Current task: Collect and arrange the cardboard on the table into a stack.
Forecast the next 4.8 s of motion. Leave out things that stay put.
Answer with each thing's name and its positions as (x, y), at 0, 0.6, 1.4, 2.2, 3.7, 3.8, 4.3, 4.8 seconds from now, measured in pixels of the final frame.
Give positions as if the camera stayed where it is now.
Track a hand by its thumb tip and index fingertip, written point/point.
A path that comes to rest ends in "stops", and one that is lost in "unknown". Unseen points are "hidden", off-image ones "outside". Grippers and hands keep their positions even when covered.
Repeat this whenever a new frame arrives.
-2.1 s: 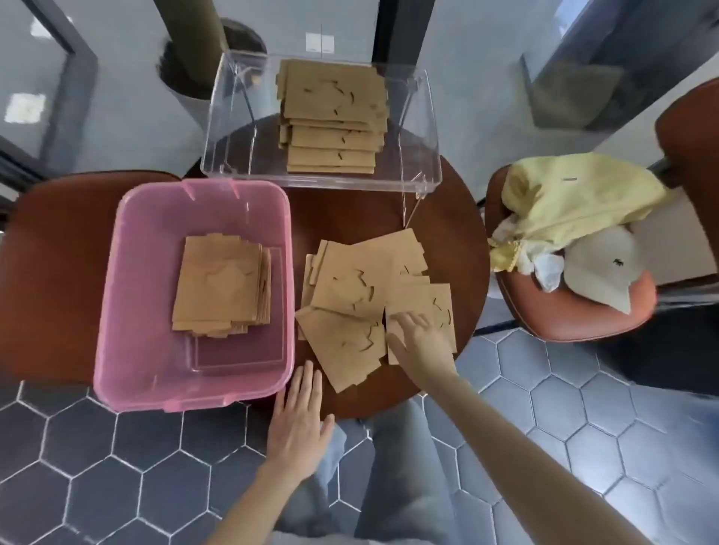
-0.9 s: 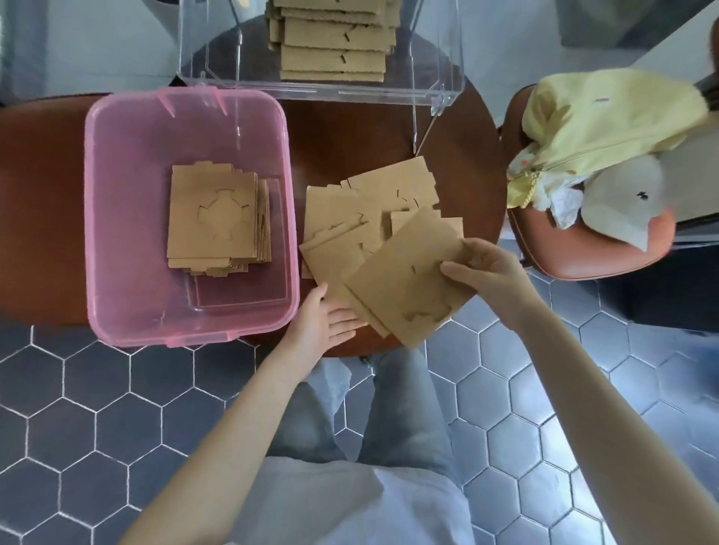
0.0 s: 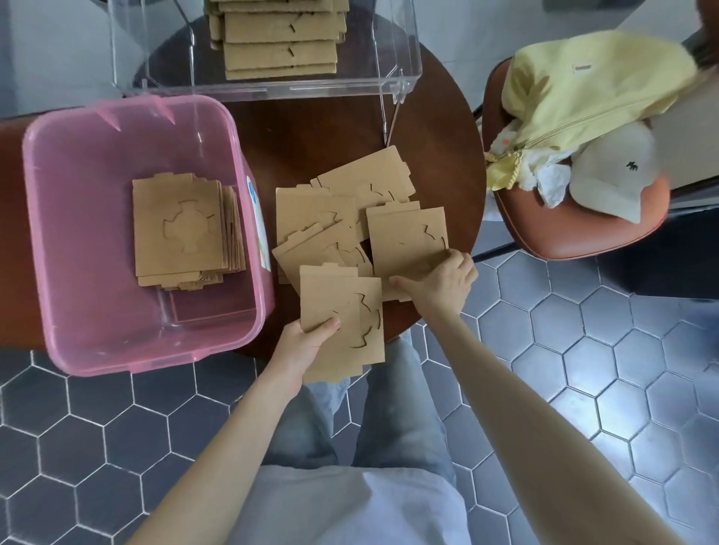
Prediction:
brown cardboard sheet: (342, 320) (333, 356) hidden hidden hidden hidden hidden hidden
brown cardboard sheet: (407, 246) (353, 296) (309, 344) hidden hidden hidden hidden hidden
brown cardboard sheet: (324, 252) (324, 252) (312, 261) (334, 289) (311, 303) (306, 296) hidden hidden
brown cardboard sheet: (311, 208) (311, 208) (311, 208) (311, 208) (359, 249) (358, 260) (340, 280) (340, 287)
brown cardboard sheet: (366, 182) (366, 182) (366, 182) (366, 182) (366, 182) (366, 182) (364, 189) (397, 172)
left hand: (340, 318)/(341, 316) (335, 285)/(344, 292) (324, 342)/(318, 339) (333, 278)/(343, 283) (310, 261)/(337, 269) (317, 249)/(341, 256) (342, 282)/(332, 282) (337, 281)/(334, 286)
right hand: (393, 276)/(450, 254) (392, 305)/(413, 292) (358, 276)/(372, 255) (398, 298)/(408, 287) (394, 240)/(410, 232) (388, 249)/(404, 244) (369, 217)/(413, 210) (440, 198)/(455, 186)

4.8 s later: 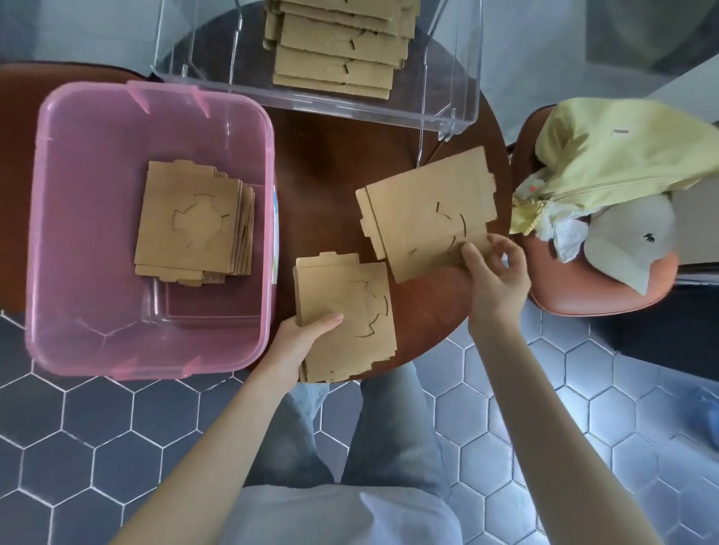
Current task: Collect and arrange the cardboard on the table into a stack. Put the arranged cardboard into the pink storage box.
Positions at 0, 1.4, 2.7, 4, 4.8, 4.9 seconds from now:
brown cardboard sheet: (429, 214) (398, 276) (264, 188) (124, 221) (143, 226) (133, 227)
left hand: (345, 310)/(339, 312) (367, 277)/(351, 238) (227, 248)/(225, 249) (136, 256)/(155, 259) (61, 274)/(77, 250) (60, 274)/(77, 251)
right hand: (467, 247)/(485, 238) (419, 292)/(436, 260) (337, 143)/(347, 88) (164, 147)/(188, 135) (208, 230)/(199, 243) (193, 243)/(183, 249)

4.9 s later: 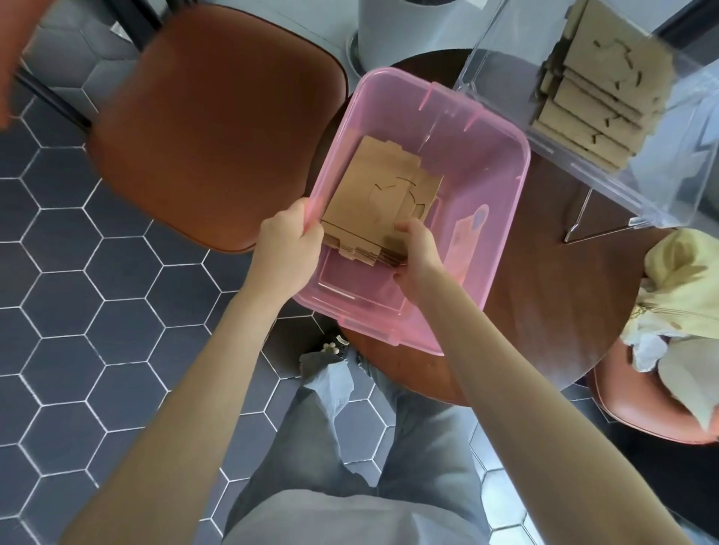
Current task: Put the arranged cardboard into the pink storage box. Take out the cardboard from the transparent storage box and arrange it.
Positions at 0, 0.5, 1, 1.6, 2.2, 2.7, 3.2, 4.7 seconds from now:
stack of brown cardboard sheets: (606, 84) (606, 84) (606, 84) (606, 84) (606, 84) (606, 84) (620, 80) (691, 255)
left hand: (316, 213)/(320, 197) (316, 213)/(316, 187) (312, 212)/(316, 187) (312, 213)/(314, 188) (339, 230)/(347, 203) (588, 119)/(602, 83) (602, 132)/(603, 71) (659, 263)/(647, 239)
right hand: (391, 227)/(385, 229) (436, 237)/(388, 274) (406, 214)/(375, 216) (408, 205)/(375, 214) (401, 249)/(392, 257) (619, 121)/(600, 118) (645, 112)/(672, 115) outside

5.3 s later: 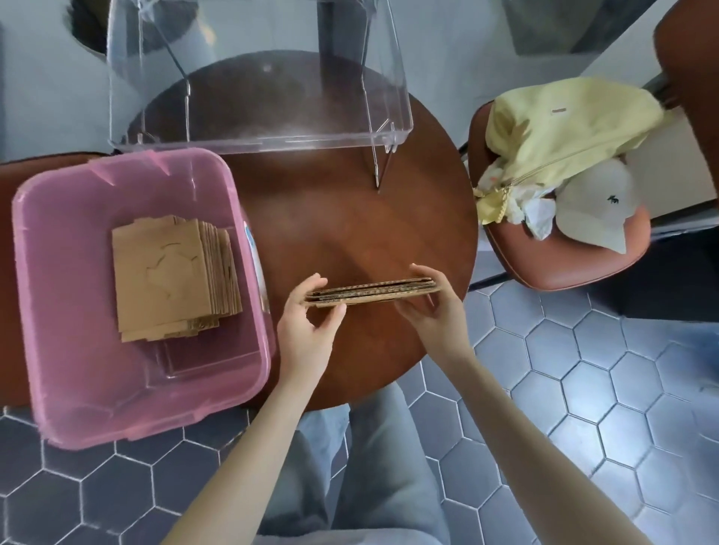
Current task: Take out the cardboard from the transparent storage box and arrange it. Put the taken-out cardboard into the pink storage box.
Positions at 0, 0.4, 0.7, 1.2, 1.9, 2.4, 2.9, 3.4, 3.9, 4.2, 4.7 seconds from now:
stack of brown cardboard sheets: (372, 292) (366, 298) (360, 297) (376, 296) (220, 237) (151, 272) (155, 278) (163, 269) stops
left hand: (344, 305)/(330, 278) (334, 312)/(313, 272) (317, 309)/(301, 274) (340, 321)/(329, 306) (179, 314)/(174, 311) (130, 324)/(136, 318) (135, 311)/(136, 309) (40, 342)/(46, 308) (38, 360)/(45, 328) (42, 358)/(49, 329) (43, 356)/(48, 328)
right hand: (395, 305)/(404, 268) (392, 304)/(411, 261) (393, 300)/(400, 266) (415, 287)/(412, 283) (199, 161)/(204, 140) (117, 217)/(112, 195) (130, 226)/(137, 222) (161, 227)/(161, 220) (213, 259)/(182, 289) (217, 262)/(198, 287) (209, 260)/(184, 295)

